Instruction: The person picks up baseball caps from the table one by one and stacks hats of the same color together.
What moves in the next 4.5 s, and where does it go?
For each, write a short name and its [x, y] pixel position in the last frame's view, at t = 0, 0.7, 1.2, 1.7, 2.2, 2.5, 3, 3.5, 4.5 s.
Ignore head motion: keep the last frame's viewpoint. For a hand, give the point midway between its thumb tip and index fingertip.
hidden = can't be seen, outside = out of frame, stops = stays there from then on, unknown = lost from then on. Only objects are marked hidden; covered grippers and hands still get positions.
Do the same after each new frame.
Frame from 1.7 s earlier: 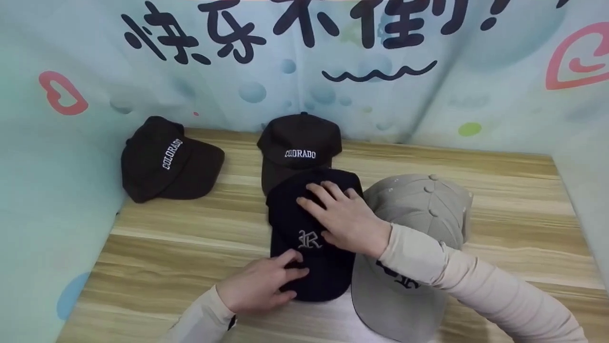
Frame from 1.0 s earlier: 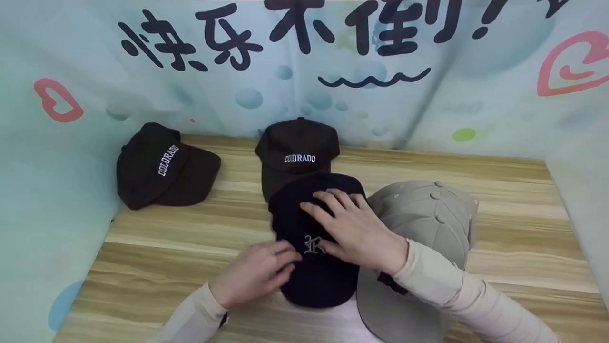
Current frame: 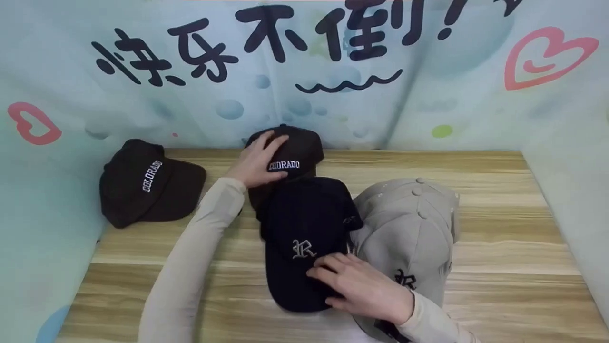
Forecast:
brown COLORADO baseball cap: [285, 162] [288, 159] [281, 161] [272, 151] [227, 177] [214, 203] [219, 224] [219, 230] [226, 228]
left hand: [284, 148] [278, 135] [262, 126] [257, 123] [215, 139] [202, 162] [178, 174] [199, 178] [225, 168]
right hand: [315, 280] [327, 277] [327, 272] [326, 273] [326, 275] [323, 279] [321, 280] [317, 278] [321, 273]

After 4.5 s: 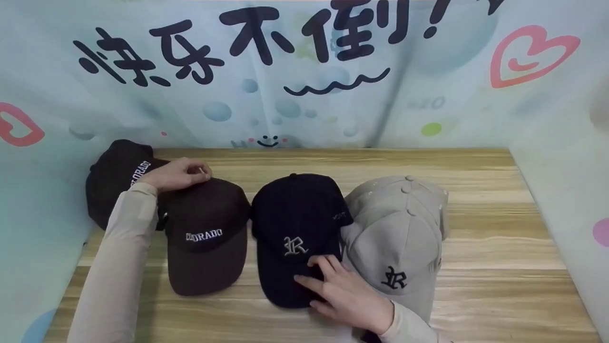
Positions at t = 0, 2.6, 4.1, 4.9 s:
brown COLORADO baseball cap: [206, 233] [219, 204] stops
brown COLORADO baseball cap: [122, 176] [135, 176] [130, 201] [182, 274]
left hand: [209, 171] [97, 137] [107, 155] [191, 218]
right hand: [302, 282] [326, 304] [317, 301] [323, 301]

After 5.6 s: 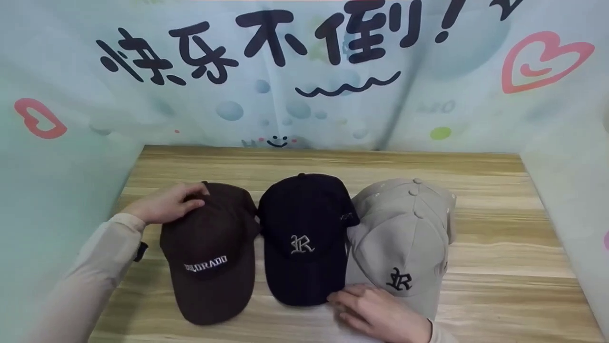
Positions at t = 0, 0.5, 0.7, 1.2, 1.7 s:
brown COLORADO baseball cap: [207, 255] [209, 257] [211, 256] [220, 245] [224, 239]
left hand: [207, 197] [217, 224] [221, 229] [234, 215] [239, 209]
right hand: [332, 301] [332, 300] [335, 298] [341, 294] [347, 295]

